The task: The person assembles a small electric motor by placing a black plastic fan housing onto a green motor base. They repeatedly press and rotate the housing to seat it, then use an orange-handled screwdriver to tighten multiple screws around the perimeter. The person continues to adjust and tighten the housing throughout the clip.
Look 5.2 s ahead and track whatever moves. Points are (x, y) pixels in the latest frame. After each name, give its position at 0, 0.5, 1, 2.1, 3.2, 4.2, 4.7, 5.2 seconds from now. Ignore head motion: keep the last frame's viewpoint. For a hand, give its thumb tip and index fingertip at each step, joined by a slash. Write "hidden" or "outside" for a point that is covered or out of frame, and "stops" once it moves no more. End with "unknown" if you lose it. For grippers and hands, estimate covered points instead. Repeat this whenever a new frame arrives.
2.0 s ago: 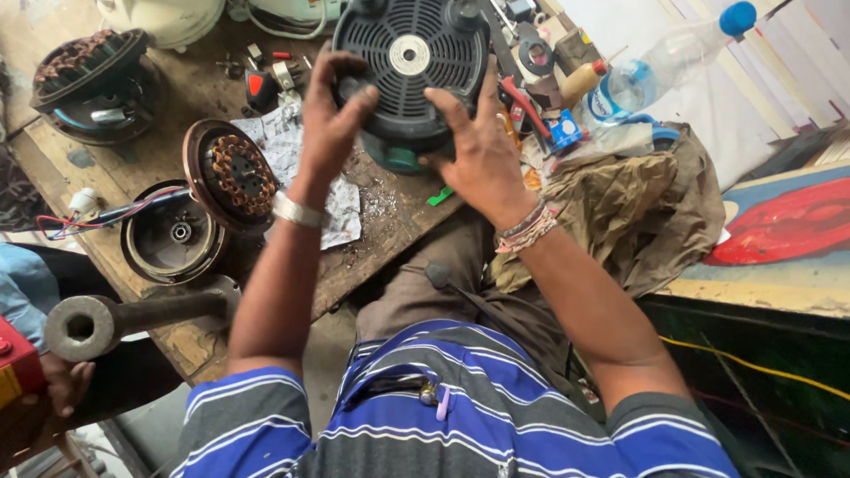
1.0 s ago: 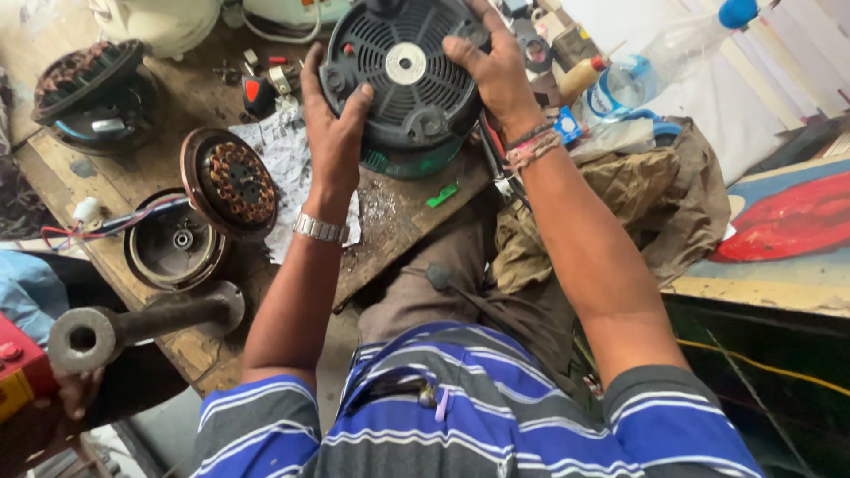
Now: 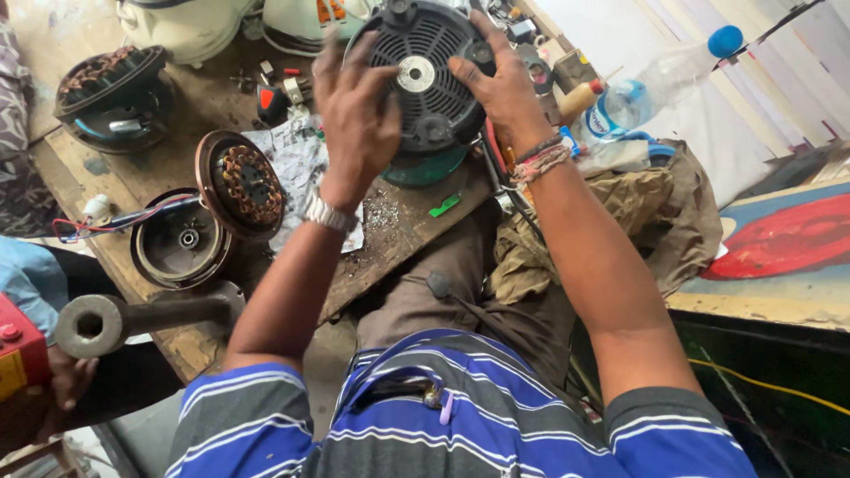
black round vented plastic housing: (416, 76) (421, 59) (407, 61) (408, 64) (409, 72) (409, 71) (414, 66) (415, 69)
left hand: (399, 97)/(391, 60) (375, 82)/(350, 46) (361, 77)/(318, 20) (363, 80)/(348, 43) (366, 82)/(342, 44) (370, 82)/(337, 41) (381, 86)/(307, 10) (378, 87)/(388, 58)
right hand: (453, 63)/(472, 16) (478, 41)/(477, 30) unknown

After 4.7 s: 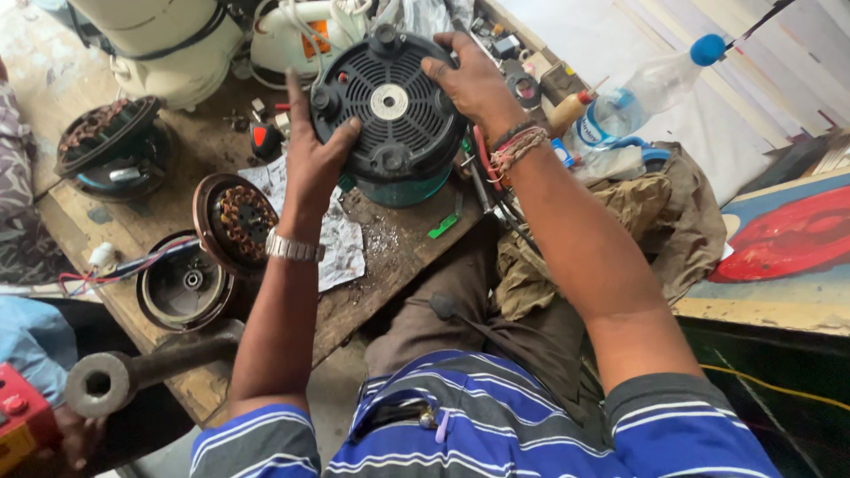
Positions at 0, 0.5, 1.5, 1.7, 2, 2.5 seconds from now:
green motor base: (401, 186) (394, 190) (431, 176) (432, 176) (429, 182) (423, 181)
orange-handled screwdriver: (496, 154) (496, 154) (496, 154) (496, 154) (496, 151) (578, 100)
left hand: (358, 128)/(281, 66) (356, 129)/(363, 100) (434, 171)/(415, 115) (453, 152)/(420, 102) (437, 177)/(426, 115) (431, 188)/(426, 115)
right hand: (427, 67)/(443, 40) (415, 190)/(398, 132) (489, 135)/(500, 83) (509, 166)/(513, 138) (504, 170)/(511, 142) (568, 113)/(600, 71)

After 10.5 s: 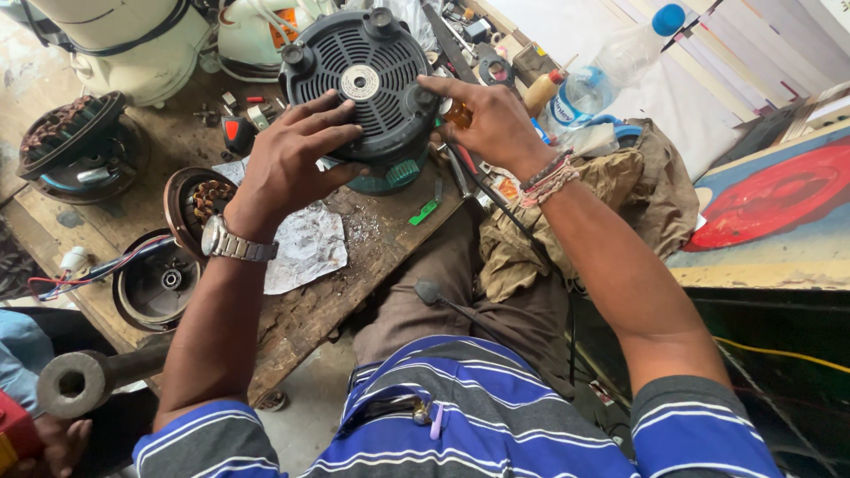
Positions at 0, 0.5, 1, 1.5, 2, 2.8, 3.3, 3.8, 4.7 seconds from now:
orange-handled screwdriver: (457, 117) (450, 115) (453, 119) (447, 132) (446, 123) (445, 118) (443, 123) (459, 123) (425, 87)
left hand: (359, 173)/(358, 129) (355, 174)/(355, 131) (354, 178)/(357, 135) (353, 176)/(348, 135) (342, 173)/(331, 121) (350, 177)/(335, 122) (352, 181)/(335, 123) (392, 174)/(374, 121) (379, 177)/(388, 129)
right hand: (440, 129)/(419, 76) (441, 123)/(417, 76) (437, 126)/(418, 76) (438, 133)/(414, 84) (413, 155)/(419, 70) (422, 151)/(403, 83) (421, 156)/(401, 85) (454, 137)/(448, 97) (405, 85)/(412, 12)

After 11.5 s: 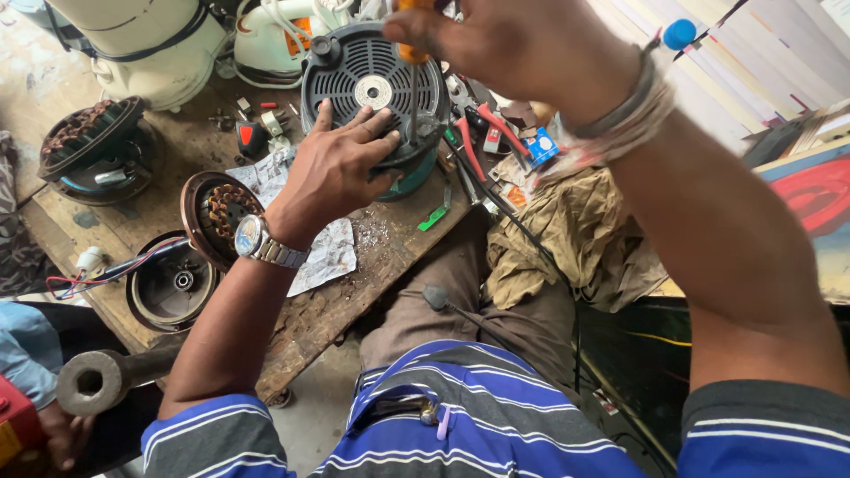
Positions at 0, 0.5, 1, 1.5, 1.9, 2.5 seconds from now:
green motor base: (406, 177) (406, 177) (406, 177) (387, 178) stops
orange-handled screwdriver: (413, 48) (420, 44) (453, 96) (472, 124) (467, 122) (461, 126)
left hand: (394, 179)/(397, 137) (389, 180)/(395, 136) (400, 171)/(394, 134) (302, 78)/(311, 68) (310, 95)/(294, 53) (313, 93)/(296, 55)
right hand: (386, 44)/(403, 23) (410, 40)/(421, 30) outside/(515, 14) (441, 154)/(456, 75) (437, 146)/(442, 81) (436, 148)/(429, 84)

